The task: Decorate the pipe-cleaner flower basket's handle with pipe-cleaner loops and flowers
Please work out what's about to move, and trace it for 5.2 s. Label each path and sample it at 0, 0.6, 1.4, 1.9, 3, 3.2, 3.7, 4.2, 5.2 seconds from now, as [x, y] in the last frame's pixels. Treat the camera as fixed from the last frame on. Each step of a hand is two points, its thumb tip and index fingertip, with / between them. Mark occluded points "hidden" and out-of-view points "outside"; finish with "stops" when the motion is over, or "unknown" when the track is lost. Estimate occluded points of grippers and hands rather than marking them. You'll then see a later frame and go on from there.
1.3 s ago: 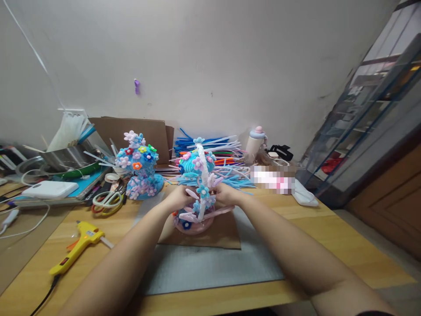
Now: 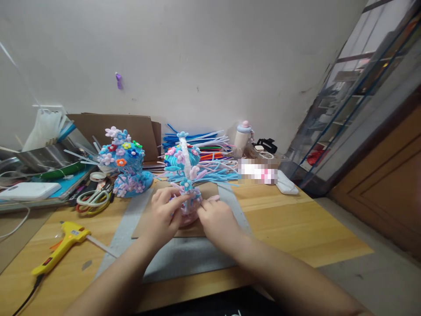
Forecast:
pink and blue pipe-cleaner flower basket with white handle: [185, 181] [186, 179] [189, 173] [187, 175] [179, 187] [179, 187] [180, 186] stops
left hand: [179, 204]/[192, 196] [198, 196]/[199, 184] [190, 200]/[195, 196] [183, 206]/[190, 195] [176, 224]/[178, 234] [171, 221]/[171, 225] [171, 200]/[173, 202] [169, 206]/[167, 208] [177, 195]/[176, 196]
right hand: [202, 211]/[199, 212] [212, 204]/[205, 200] [208, 181]/[206, 183] unknown

